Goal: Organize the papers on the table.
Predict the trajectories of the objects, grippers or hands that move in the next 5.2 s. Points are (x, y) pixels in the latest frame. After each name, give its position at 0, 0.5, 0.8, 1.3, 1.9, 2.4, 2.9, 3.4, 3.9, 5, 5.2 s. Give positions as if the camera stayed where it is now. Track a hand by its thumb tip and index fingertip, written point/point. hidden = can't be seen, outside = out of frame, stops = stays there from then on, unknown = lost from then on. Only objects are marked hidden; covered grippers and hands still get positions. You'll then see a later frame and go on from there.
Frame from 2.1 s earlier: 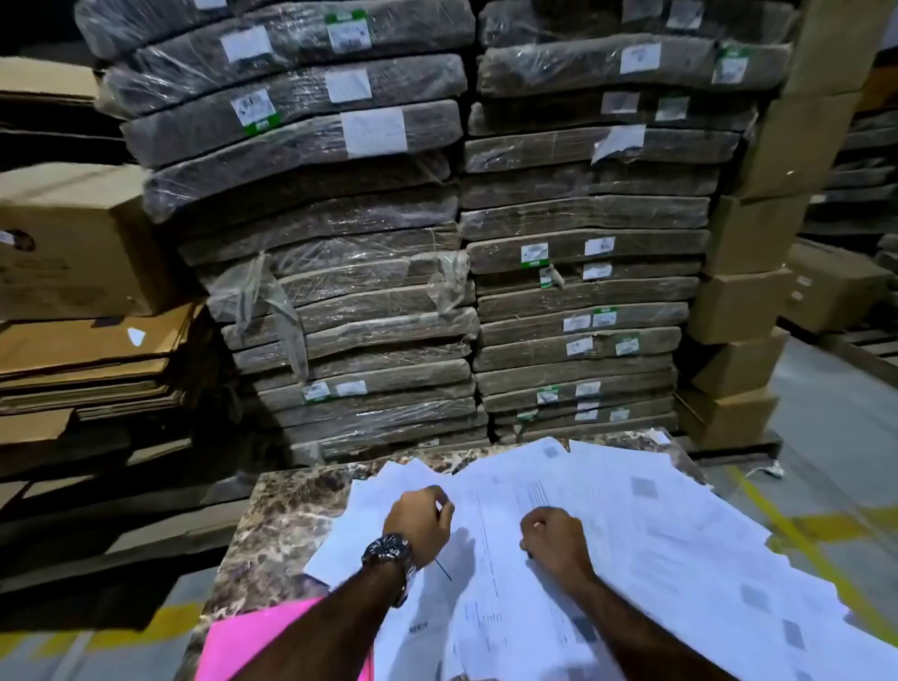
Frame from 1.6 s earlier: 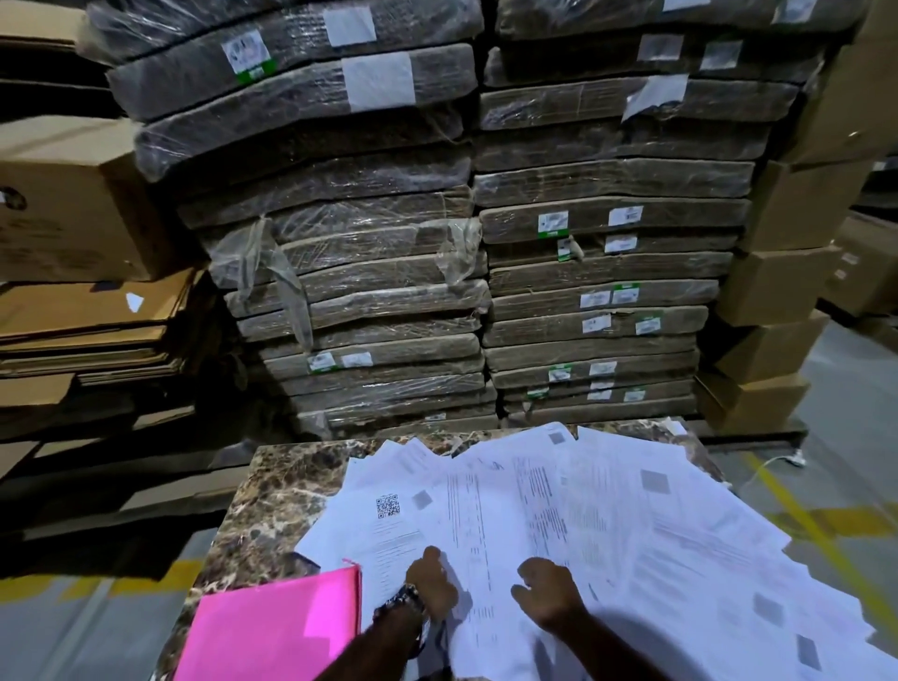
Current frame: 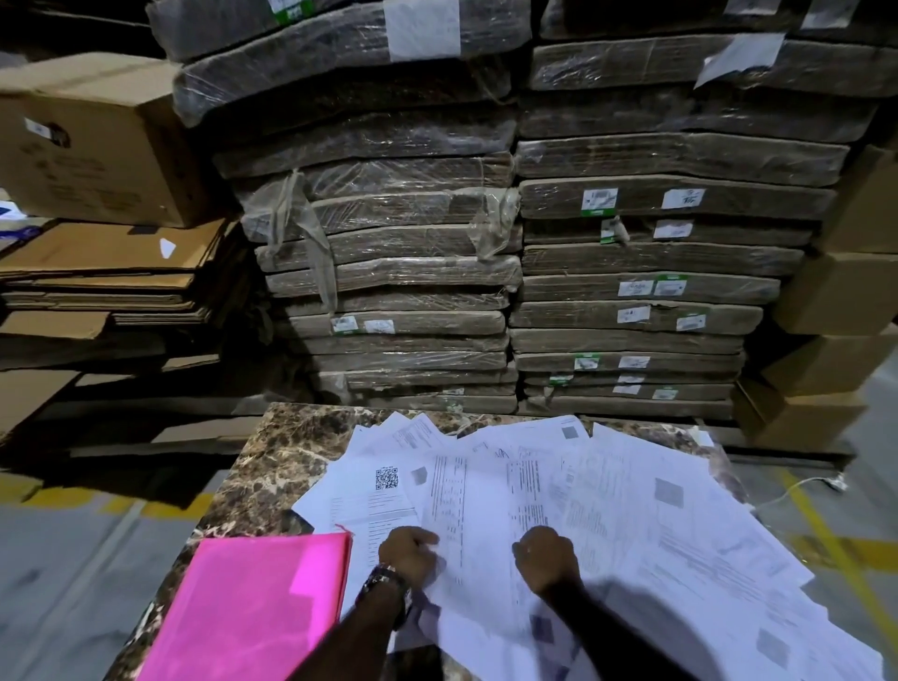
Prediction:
printed form with two table strips and a stamp: (485, 541) (446, 545) (457, 572) (473, 578) (473, 598) (471, 617) (460, 633) outside outside outside outside
left hand: (430, 558)/(439, 543) (382, 573)/(390, 560) (403, 577)/(402, 562) (432, 571)/(424, 559) (431, 569)/(431, 556) (429, 577)/(430, 563) (420, 573)/(423, 559) (374, 677)/(375, 651) outside/(365, 668) (543, 586)/(537, 557) (559, 551)/(549, 528)
right hand: (516, 544)/(517, 551) (497, 573)/(509, 577) (510, 593)/(513, 567) (515, 572)/(518, 559) (517, 563)/(517, 559) (516, 565)/(515, 562) (510, 578)/(509, 567) outside/(462, 673) outside (606, 572)/(602, 560) (613, 576)/(605, 561)

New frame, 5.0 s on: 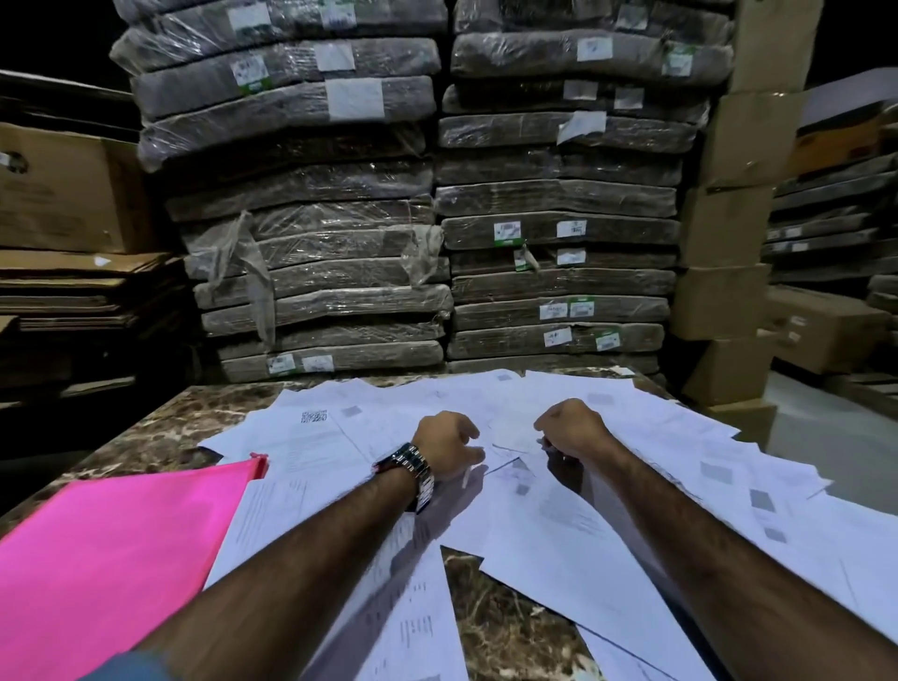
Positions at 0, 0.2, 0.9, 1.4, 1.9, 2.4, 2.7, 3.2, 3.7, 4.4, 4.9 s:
bunch of creased fine-print forms: (508, 414) (508, 414) (545, 405) (462, 404) (448, 414) (450, 429) (441, 436) (448, 455) (461, 434) (456, 463) (464, 465)
left hand: (483, 451)/(475, 435) (497, 425)/(487, 420) (509, 423)/(493, 418) (397, 417)/(396, 411) (382, 433)/(380, 431) (389, 450)/(382, 434) (380, 445)/(374, 435) (395, 458)/(397, 443) (413, 434)/(408, 421) (414, 429)/(391, 438) (407, 439)/(397, 420)
right hand: (545, 427)/(542, 431) (554, 436)/(547, 438) (567, 419)/(557, 423) (556, 423)/(547, 426) (516, 406)/(510, 427) (532, 445)/(519, 440) (530, 447)/(518, 436) (503, 438)/(500, 438) (523, 438)/(510, 420) (507, 452)/(504, 443) (547, 442)/(547, 455)

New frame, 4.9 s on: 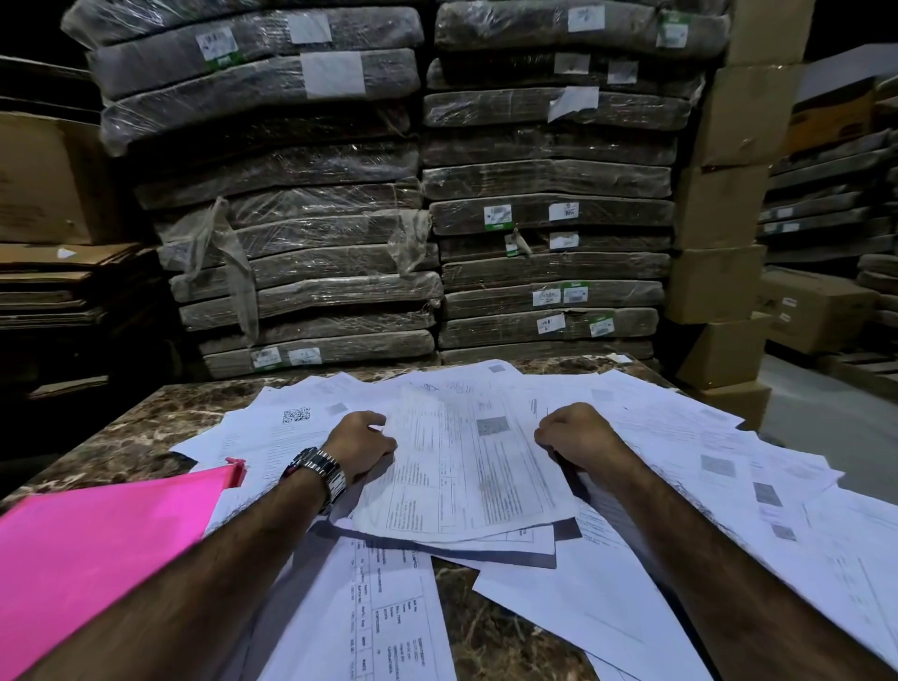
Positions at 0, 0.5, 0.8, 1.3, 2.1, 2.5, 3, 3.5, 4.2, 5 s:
bunch of creased fine-print forms: (456, 466) (460, 471) (464, 472) (464, 476) (454, 453) (396, 482) (305, 609) (298, 637) (303, 633) (282, 545)
left hand: (395, 439)/(384, 418) (393, 446)/(380, 427) (395, 444)/(384, 428) (410, 447)/(410, 436) (398, 435)/(402, 424) (339, 466)/(336, 444) (239, 597)/(227, 523) (221, 624)/(224, 581) (234, 621)/(215, 578) (389, 531)/(373, 492)
right hand: (544, 439)/(545, 453) (542, 461)/(560, 464) (545, 465)/(561, 465) (544, 471)/(563, 472) (513, 441)/(500, 431) (461, 448)/(449, 436) (391, 553)/(385, 526) (377, 584)/(380, 549) (377, 587)/(383, 547) (421, 533)/(448, 513)

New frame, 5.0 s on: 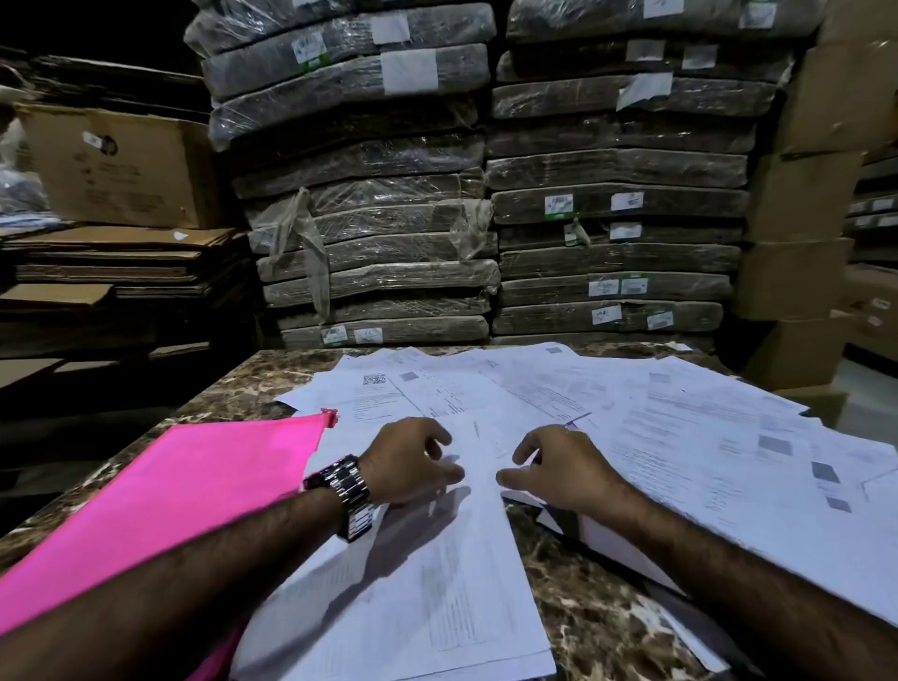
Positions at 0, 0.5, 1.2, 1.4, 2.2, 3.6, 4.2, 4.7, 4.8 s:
white checklist sheet with QR code: (695, 475) (695, 475) (716, 485) (716, 480) (666, 445) (398, 529) (376, 477) stops
left hand: (466, 467)/(450, 438) (634, 483)/(584, 464) (637, 444)/(613, 401) (630, 439)/(629, 432) (587, 426)/(586, 413) (339, 533)/(323, 487) (399, 498)/(378, 461) (626, 459)/(595, 445) (656, 461)/(612, 459)
right hand: (493, 471)/(515, 459) (706, 478)/(740, 487) (711, 493)/(741, 490) (719, 479)/(745, 483) (740, 468)/(725, 452) (457, 526)/(469, 480) (481, 493)/(498, 468) (721, 465)/(757, 478) (769, 485)/(811, 500)

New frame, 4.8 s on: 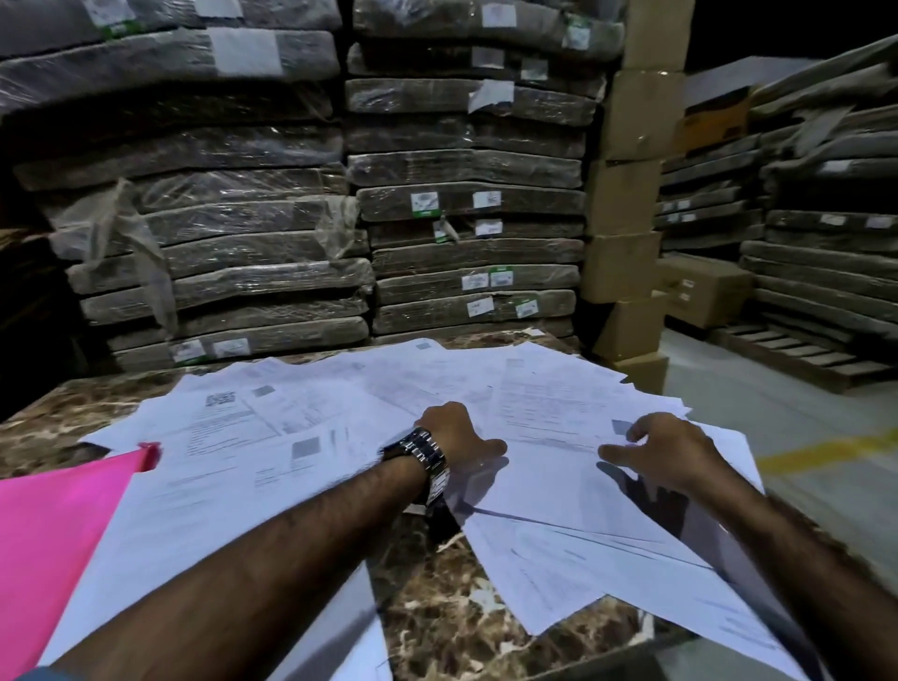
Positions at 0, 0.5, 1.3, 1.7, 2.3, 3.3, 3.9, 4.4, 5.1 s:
half-printed sheet with QR code and signature: (561, 447) (577, 439) (567, 409) (576, 419) (496, 441) (235, 569) (246, 571) (241, 499) (241, 499)
left hand: (505, 443)/(466, 448) (537, 462)/(495, 444) (520, 426)/(501, 426) (521, 433)/(494, 424) (441, 442)/(429, 389) (147, 599)/(135, 535) (161, 605)/(108, 596) (217, 548)/(181, 539) (510, 452)/(485, 441)
right hand: (593, 449)/(625, 455) (620, 437)/(661, 445) (617, 410)/(617, 419) (634, 429)/(637, 417) (556, 430)/(554, 411) (300, 546)/(314, 506) (310, 553)/(334, 506) (337, 505)/(361, 479) (603, 405)/(581, 397)

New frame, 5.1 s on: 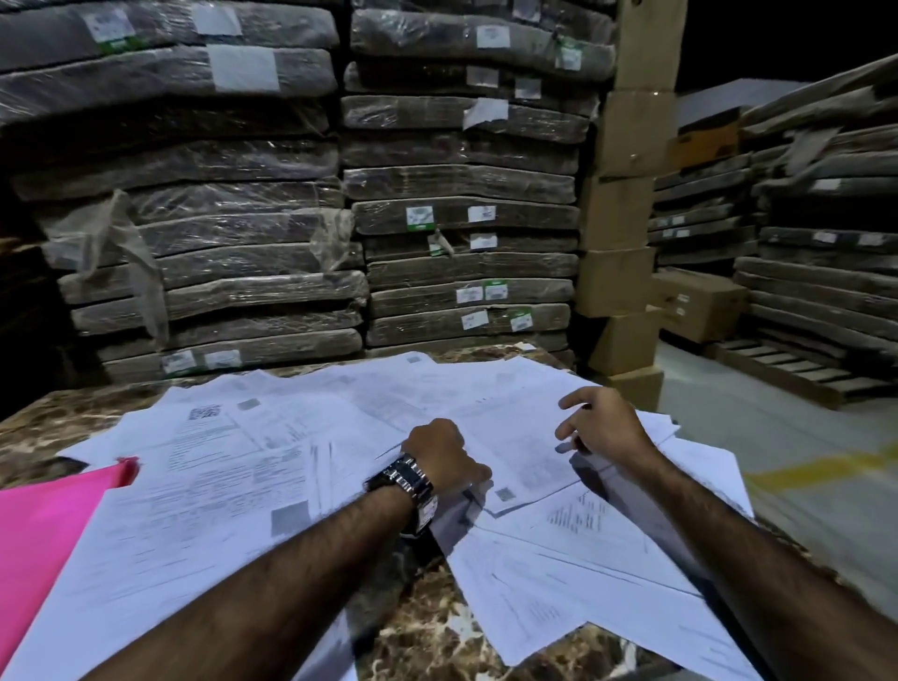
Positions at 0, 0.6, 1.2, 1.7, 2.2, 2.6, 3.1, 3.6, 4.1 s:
bunch of sheets with a dense number table: (526, 438) (549, 429) (556, 420) (550, 417) (563, 424) (560, 449) (543, 482) (545, 479) (545, 474)
left hand: (490, 471)/(465, 460) (587, 502)/(531, 475) (566, 472)/(549, 466) (550, 458)/(542, 456) (541, 432)/(541, 439) (508, 441)/(486, 427) (487, 453)/(466, 461) (466, 454)/(463, 468) (495, 458)/(473, 417)
right hand: (585, 422)/(563, 414) (633, 454)/(623, 463) (603, 446)/(596, 458) (572, 431)/(560, 444) (584, 458)/(576, 449) (615, 473)/(601, 456) (615, 478)/(603, 467) (607, 465)/(589, 453) (606, 471)/(586, 462)

